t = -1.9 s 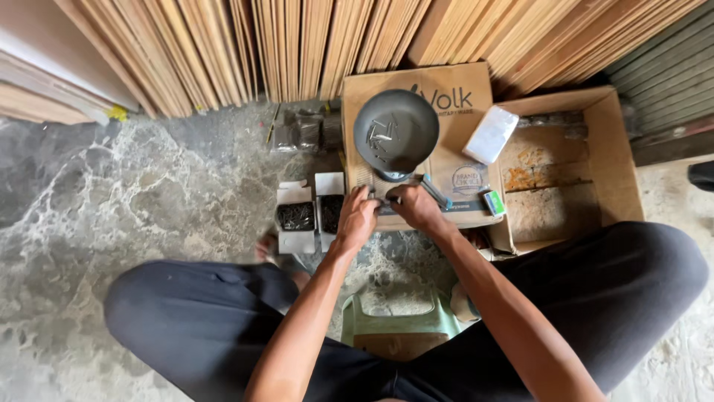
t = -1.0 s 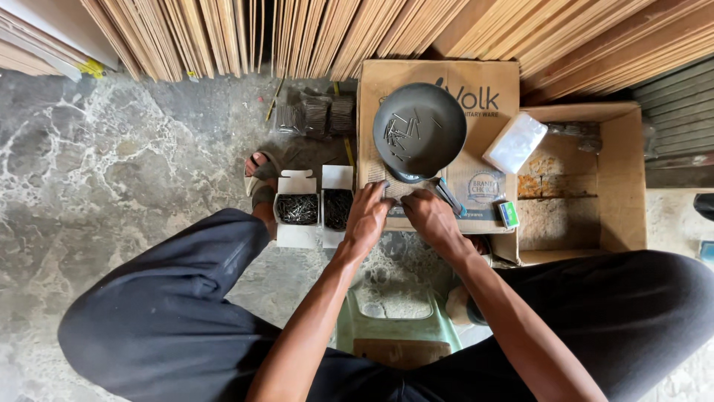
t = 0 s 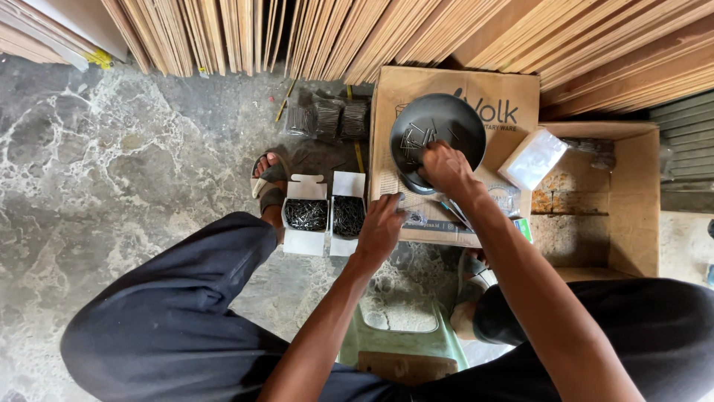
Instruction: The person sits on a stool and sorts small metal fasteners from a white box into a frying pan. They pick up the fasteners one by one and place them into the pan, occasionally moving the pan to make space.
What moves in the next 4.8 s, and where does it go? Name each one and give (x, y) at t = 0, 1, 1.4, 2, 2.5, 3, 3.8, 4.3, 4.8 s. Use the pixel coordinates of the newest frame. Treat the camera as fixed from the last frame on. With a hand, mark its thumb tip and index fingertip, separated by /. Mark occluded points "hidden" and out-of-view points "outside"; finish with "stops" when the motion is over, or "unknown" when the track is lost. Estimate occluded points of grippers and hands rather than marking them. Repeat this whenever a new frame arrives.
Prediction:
right hand: (420, 173)/(425, 163) (418, 220)/(420, 215) (419, 223)/(419, 217) (417, 223)/(417, 217) (420, 224)/(421, 225) (421, 232)/(423, 230) (424, 241)/(422, 234) (427, 152)/(428, 145) (416, 154)/(429, 146)

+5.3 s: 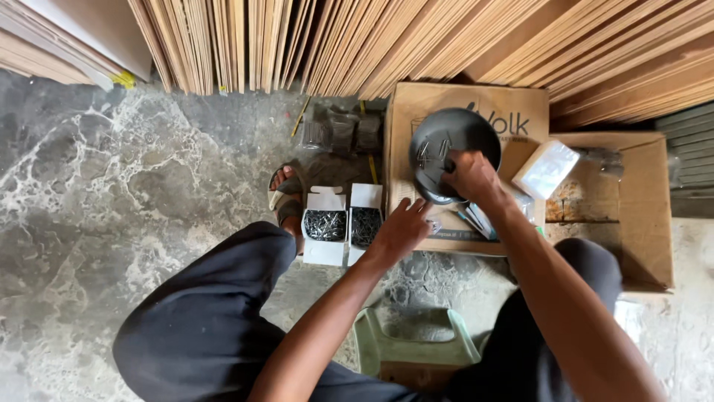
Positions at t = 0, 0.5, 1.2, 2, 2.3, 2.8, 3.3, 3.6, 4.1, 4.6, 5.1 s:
right hand: (434, 174)/(448, 162) (439, 225)/(443, 219) (436, 230)/(436, 229) (438, 185)/(443, 185) (421, 187)/(434, 185) (428, 172)/(441, 162) (431, 187)/(447, 180) (437, 221)/(441, 215) (431, 229)/(436, 226) (434, 225)/(438, 229) (443, 226)/(437, 231)

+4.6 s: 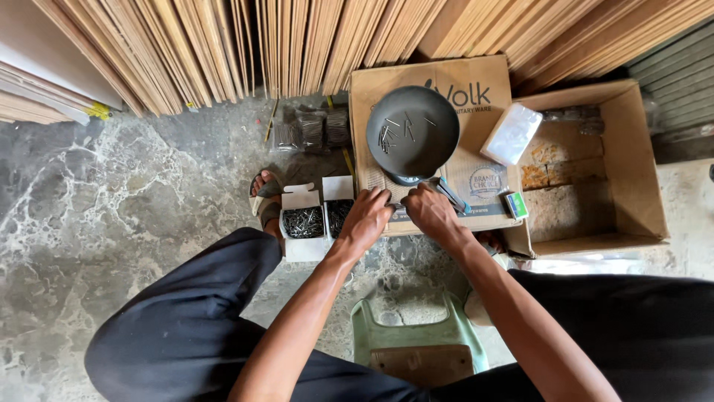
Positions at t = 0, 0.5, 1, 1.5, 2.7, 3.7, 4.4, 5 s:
right hand: (409, 208)/(414, 212) (414, 207)/(410, 213) (405, 206)/(406, 207) (388, 155)/(397, 153) (406, 207)/(400, 201) (400, 217)/(404, 214) (402, 147)/(421, 132) (405, 161)/(416, 148)

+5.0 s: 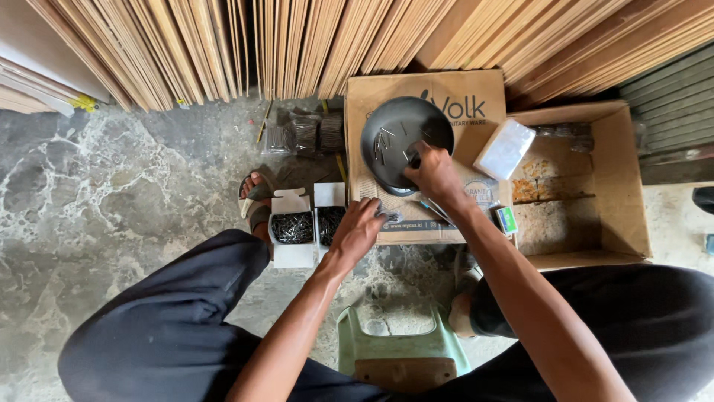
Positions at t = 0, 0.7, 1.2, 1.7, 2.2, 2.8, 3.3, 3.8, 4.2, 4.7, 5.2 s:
right hand: (399, 171)/(411, 158) (394, 225)/(397, 222) (396, 222)/(395, 224) (395, 226)/(397, 225) (385, 170)/(392, 164) (386, 152)/(397, 142) (401, 149)/(407, 143) (402, 213)/(400, 210) (395, 219)/(396, 220) (393, 223)/(390, 215) (396, 224)/(394, 221)

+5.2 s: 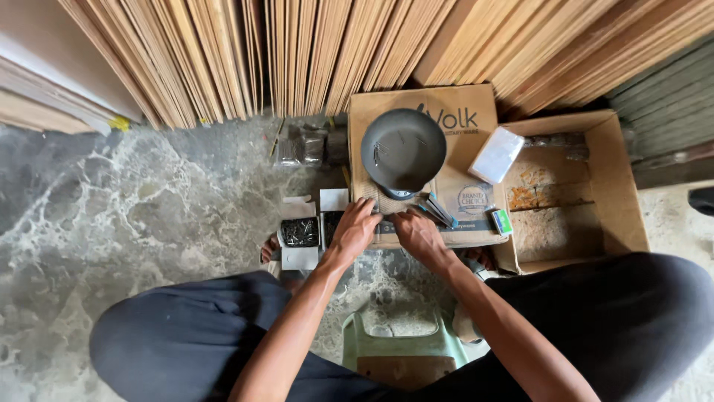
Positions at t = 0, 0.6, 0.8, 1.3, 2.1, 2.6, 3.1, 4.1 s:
right hand: (394, 224)/(393, 221) (388, 159)/(389, 148) (385, 155)/(391, 148) (407, 166)/(406, 156) (395, 221)/(397, 221) (388, 221)/(388, 220) (389, 227)/(397, 226) (396, 229)/(392, 225)

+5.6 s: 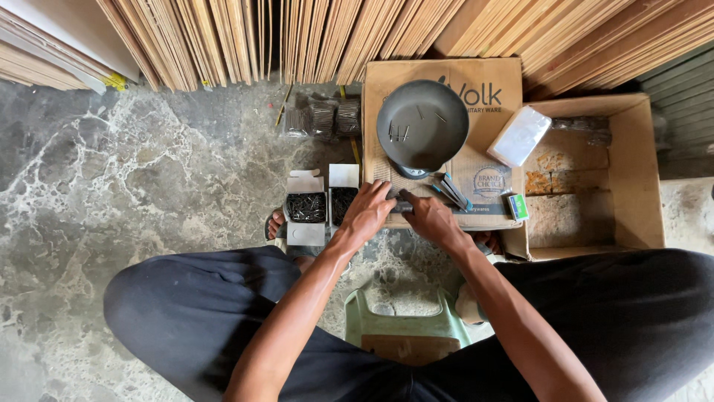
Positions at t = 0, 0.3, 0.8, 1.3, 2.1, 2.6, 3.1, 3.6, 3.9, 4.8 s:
right hand: (405, 215)/(400, 197) (403, 216)/(400, 202) (397, 203)/(399, 202) (402, 207)/(404, 209) (402, 206)/(397, 204) (400, 208)/(400, 206) (400, 208)/(399, 206) (403, 208)/(403, 207) (403, 208)/(402, 207) (395, 146)/(412, 129)

